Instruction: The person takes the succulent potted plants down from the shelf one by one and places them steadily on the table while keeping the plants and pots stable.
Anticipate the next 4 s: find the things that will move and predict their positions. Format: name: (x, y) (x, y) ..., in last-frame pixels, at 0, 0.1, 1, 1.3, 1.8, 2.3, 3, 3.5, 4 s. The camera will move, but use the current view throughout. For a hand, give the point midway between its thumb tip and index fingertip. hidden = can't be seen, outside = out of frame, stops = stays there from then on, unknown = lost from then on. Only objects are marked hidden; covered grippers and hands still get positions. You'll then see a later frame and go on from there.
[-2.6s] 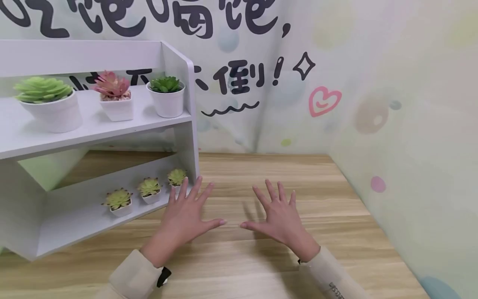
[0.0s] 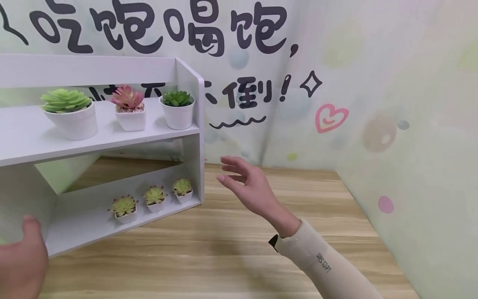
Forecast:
dark green succulent in round white pot: (178, 110) (178, 110) (178, 110) (178, 110) (178, 110) (178, 110) (178, 110) (166, 110) (165, 110)
left hand: (0, 211) outside (1, 202) outside unknown
right hand: (217, 169) (216, 166) (194, 143) (193, 136) (188, 122) (186, 118) (175, 118) (167, 109) (167, 108)

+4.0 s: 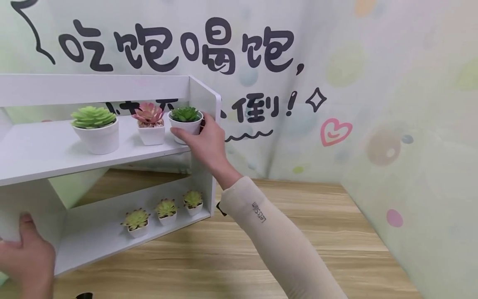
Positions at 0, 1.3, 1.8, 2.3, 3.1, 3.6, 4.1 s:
dark green succulent in round white pot: (185, 124) (220, 144) (229, 154) (243, 168) (258, 183) (265, 185) (267, 190)
left hand: (3, 212) (6, 218) (6, 218) (6, 218) (8, 217) (20, 213) (17, 214)
right hand: (184, 122) (216, 143) (225, 155) (238, 169) (254, 185) (261, 186) (263, 191)

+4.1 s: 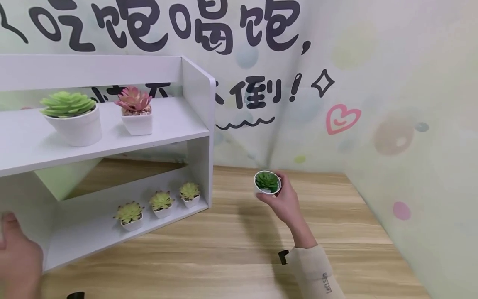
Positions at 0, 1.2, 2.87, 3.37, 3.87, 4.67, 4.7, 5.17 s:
dark green succulent in round white pot: (267, 184) (278, 185) (282, 192) (281, 196) (282, 198) stops
left hand: outside (5, 210) (9, 219) (3, 204) outside outside outside outside
right hand: (263, 184) (273, 187) (280, 194) (281, 197) (282, 200) (280, 199) (280, 199) (281, 194)

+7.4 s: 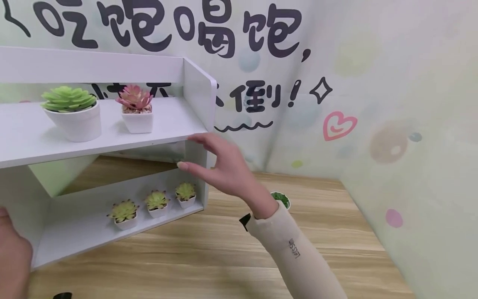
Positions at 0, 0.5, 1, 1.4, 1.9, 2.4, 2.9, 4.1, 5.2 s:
pink succulent in square white pot: (137, 110) (137, 110) (137, 110) (137, 110) (137, 110) (137, 109) (145, 111) (160, 111) (169, 118)
right hand: (184, 152) (166, 134) (153, 124) (144, 121) (137, 114) (136, 113) (145, 118) (157, 119) (165, 126)

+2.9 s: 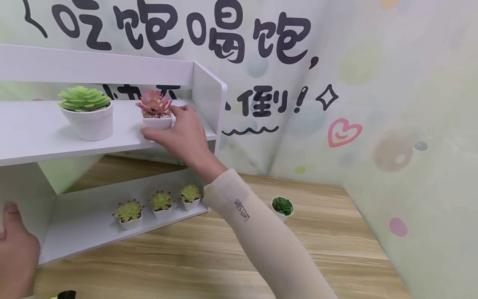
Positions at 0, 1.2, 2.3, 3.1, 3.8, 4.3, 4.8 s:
pink succulent in square white pot: (156, 113) (171, 113) (180, 120) (188, 128) (198, 149) (214, 169) (229, 179)
left hand: outside outside outside outside (2, 206) outside (2, 201)
right hand: (156, 120) (168, 120) (176, 127) (183, 134) (192, 153) (208, 172) (223, 181)

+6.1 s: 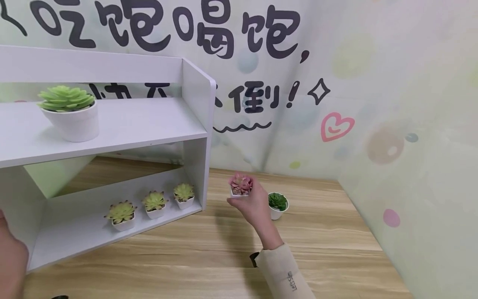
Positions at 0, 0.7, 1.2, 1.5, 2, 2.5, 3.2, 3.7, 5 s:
pink succulent in square white pot: (240, 187) (245, 191) (247, 194) (245, 197) (245, 198) (245, 199) (246, 199) (246, 199) hidden
right hand: (234, 188) (240, 195) (242, 198) (241, 201) (241, 203) (241, 205) (241, 204) (242, 202) (216, 181)

